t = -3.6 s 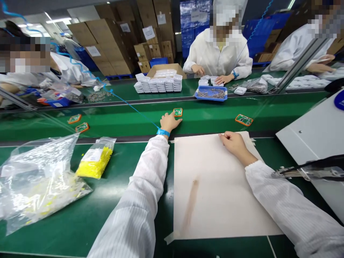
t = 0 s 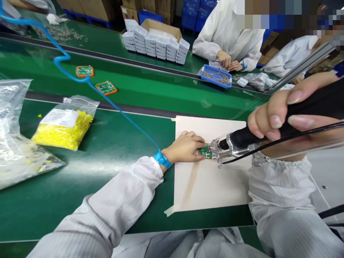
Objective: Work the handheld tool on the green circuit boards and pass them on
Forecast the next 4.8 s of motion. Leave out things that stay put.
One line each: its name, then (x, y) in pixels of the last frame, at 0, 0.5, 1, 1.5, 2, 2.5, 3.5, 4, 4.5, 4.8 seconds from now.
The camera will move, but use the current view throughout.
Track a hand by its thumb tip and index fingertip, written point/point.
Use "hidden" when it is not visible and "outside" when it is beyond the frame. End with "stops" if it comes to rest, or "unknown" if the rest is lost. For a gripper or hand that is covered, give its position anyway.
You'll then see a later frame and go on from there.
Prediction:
black electric screwdriver: (277, 125) (278, 123) (279, 124) (280, 125) (280, 120) (290, 125) (283, 112) (280, 108) (277, 120) (275, 126)
green circuit board in orange case: (206, 151) (204, 152) (209, 158) (209, 159) (208, 159) (209, 159) (209, 159) (209, 157) (206, 145) (205, 145)
left hand: (204, 158)/(207, 148) (204, 158)/(205, 149) (207, 165)/(210, 149) (207, 164)/(210, 150) (207, 165)/(208, 151) (205, 164)/(204, 159) (204, 164)/(203, 159) (205, 162)/(203, 157) (204, 156)/(204, 146) (203, 155)/(204, 147)
right hand: (289, 122)/(300, 102) (264, 130)/(273, 118) unknown

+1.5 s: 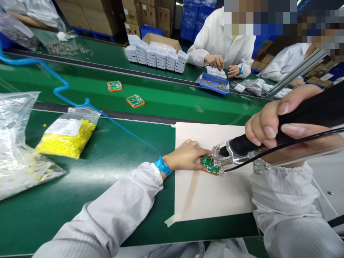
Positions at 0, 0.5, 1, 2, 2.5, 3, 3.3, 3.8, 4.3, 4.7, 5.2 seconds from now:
black electric screwdriver: (279, 129) (285, 124) (303, 127) (292, 113) (301, 111) (291, 124) (285, 132) (294, 128) (283, 132) (287, 128) (302, 119)
green circuit board in orange case: (210, 165) (211, 165) (213, 164) (212, 165) (214, 164) (209, 152) (209, 151) (211, 152) (209, 152) (209, 152) (212, 154)
left hand: (208, 170)/(211, 156) (208, 171)/(209, 157) (206, 170)/(205, 165) (206, 170)/(204, 165) (206, 168)/(204, 163) (205, 162)/(205, 152) (204, 161)/(205, 153) (205, 161)/(204, 153) (205, 160)/(206, 152) (204, 160)/(204, 153) (201, 164)/(205, 152)
right hand: (282, 133)/(289, 117) (267, 134)/(272, 122) (330, 117)/(343, 94) (283, 120)/(288, 100) (273, 120)/(279, 103) unknown

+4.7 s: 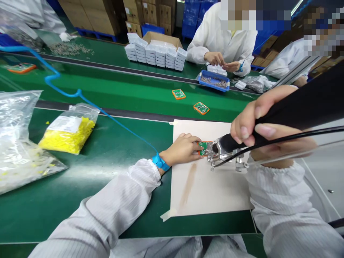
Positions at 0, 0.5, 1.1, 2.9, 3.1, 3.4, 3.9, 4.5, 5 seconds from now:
black electric screwdriver: (274, 120) (292, 112) (310, 105) hidden hidden outside outside (314, 105) (311, 108)
green circuit board in orange case: (205, 148) (206, 150) (205, 150) (217, 103) stops
green circuit board in orange case: (178, 94) (178, 94) (178, 94) (222, 100) (243, 115) (222, 162) (229, 189) (215, 189) (218, 189)
left hand: (202, 158)/(202, 151) (199, 162)/(204, 150) (200, 160)/(203, 151) (218, 106)/(212, 103) (219, 131)/(216, 122) (196, 167)/(196, 153) (202, 181)/(207, 162) stops

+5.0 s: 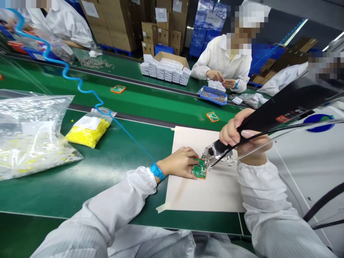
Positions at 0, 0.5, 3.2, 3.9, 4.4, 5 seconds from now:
black electric screwdriver: (263, 120) (269, 133) (266, 141) (255, 137) (254, 136) (253, 135)
green circuit board in orange case: (199, 168) (196, 158) (195, 160) (195, 161) (194, 159) (194, 158)
left hand: (197, 182)/(199, 165) (198, 168)/(198, 152) (197, 168)/(201, 154) (197, 169)/(200, 154) (194, 166)/(198, 151) (195, 166)/(198, 151)
right hand: (242, 132)/(237, 126) (288, 136)/(279, 121) (306, 134)/(291, 120) (249, 144)/(241, 135) unknown

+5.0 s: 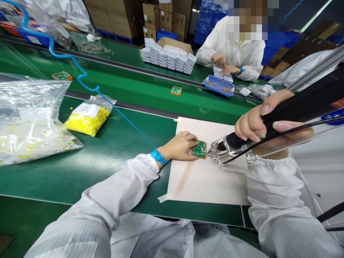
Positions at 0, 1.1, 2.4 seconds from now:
black electric screwdriver: (271, 123) (303, 105) (315, 118)
green circuit board in orange case: (199, 149) (197, 148) (209, 108)
left hand: (197, 159)/(201, 144) (195, 158)/(198, 144) (211, 114)/(206, 112)
right hand: (280, 126)/(271, 113) (275, 128)/(268, 115) (341, 111)/(340, 98)

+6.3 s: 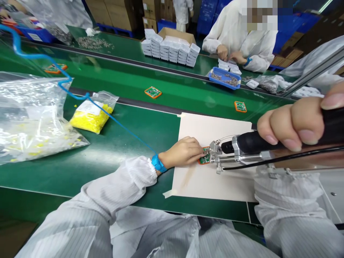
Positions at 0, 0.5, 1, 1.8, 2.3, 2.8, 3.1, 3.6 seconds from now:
black electric screwdriver: hidden hidden hidden (263, 136) (274, 142) (278, 134) (266, 130) (286, 133)

